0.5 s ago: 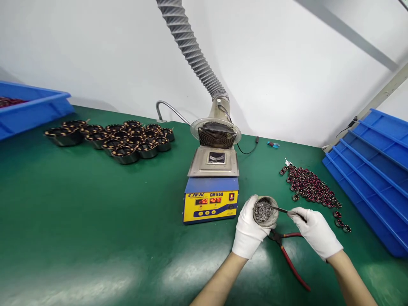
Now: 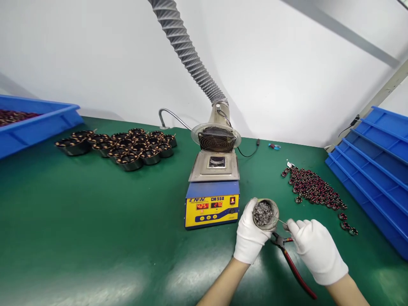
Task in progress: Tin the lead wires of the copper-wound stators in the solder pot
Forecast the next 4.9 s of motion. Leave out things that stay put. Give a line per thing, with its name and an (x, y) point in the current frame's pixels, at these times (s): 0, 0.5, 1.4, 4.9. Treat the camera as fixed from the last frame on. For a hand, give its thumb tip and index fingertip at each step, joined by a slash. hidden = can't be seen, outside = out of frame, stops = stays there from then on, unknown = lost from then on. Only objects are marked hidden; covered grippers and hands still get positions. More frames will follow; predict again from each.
round yellowish tub of solder dross: (265, 214) (265, 215) (261, 206) (261, 206)
thin metal scraper: (280, 221) (278, 220) (271, 206) (271, 206)
bunch of copper-wound stators: (125, 146) (125, 146) (125, 146) (135, 232)
left hand: (271, 223)/(255, 200) (273, 225)/(256, 202) (236, 286)/(248, 286) (97, 227)/(96, 233)
right hand: (299, 231)/(291, 231) (294, 226)/(287, 228) (252, 258)/(247, 253) (131, 261)/(148, 257)

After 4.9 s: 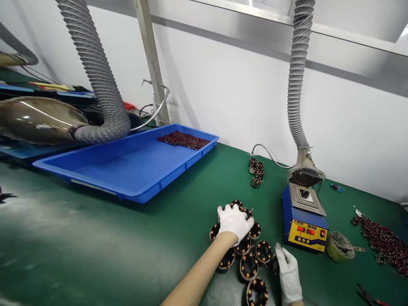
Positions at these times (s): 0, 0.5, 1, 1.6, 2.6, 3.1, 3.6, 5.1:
bunch of copper-wound stators: (236, 225) (228, 241) (228, 241) (228, 241) (246, 244) (244, 243) (248, 253) (248, 253)
small bunch of copper-wound stators: (256, 172) (256, 171) (253, 184) (249, 223) (253, 214) stops
copper-wound stator: (257, 293) (257, 293) (257, 293) (257, 293) (257, 293) (257, 293) (275, 297) hidden
copper-wound stator: (225, 258) (225, 258) (225, 258) (225, 258) (246, 286) stops
left hand: (253, 216)/(246, 219) (264, 173)/(261, 164) (265, 178)/(261, 178) (257, 227)/(255, 216) (244, 245)/(233, 228) (255, 231)/(246, 219) outside unknown

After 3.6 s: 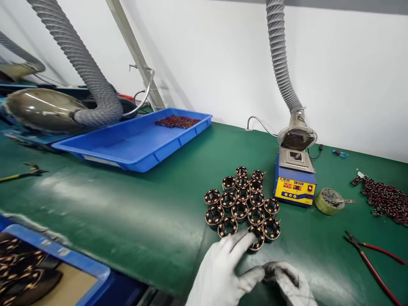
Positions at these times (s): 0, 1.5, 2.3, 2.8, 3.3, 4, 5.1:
copper-wound stator: (255, 238) hidden (274, 280) (281, 272) (279, 282) (277, 284) (274, 281)
right hand: (277, 269)/(269, 268) (327, 254)/(315, 253) (280, 273)/(264, 268) (290, 257)/(266, 256) (286, 266)/(264, 270) (264, 303)/(275, 273) (256, 291)/(268, 276)

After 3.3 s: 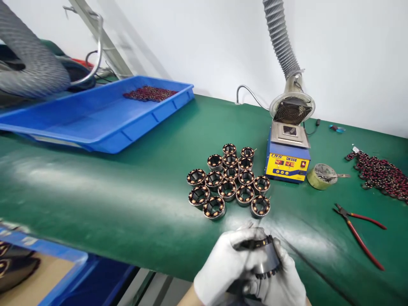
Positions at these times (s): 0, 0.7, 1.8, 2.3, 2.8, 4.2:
left hand: (264, 257)/(265, 246) (254, 231)/(253, 213) (260, 237)/(258, 222) (250, 234)/(251, 238) (254, 238)/(257, 234) (250, 222)/(253, 220)
right hand: (272, 242)/(249, 247) (250, 274)/(263, 246) (243, 264)/(255, 250) stops

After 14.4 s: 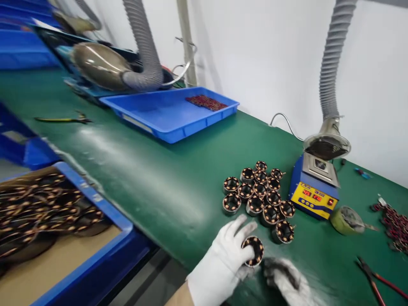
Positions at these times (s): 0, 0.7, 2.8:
copper-wound stator: (252, 252) (270, 282) (267, 269)
left hand: (251, 267)/(253, 256) (265, 242)/(269, 250) (262, 245)/(259, 233)
right hand: (278, 269)/(272, 258) (279, 275)/(261, 263) unknown

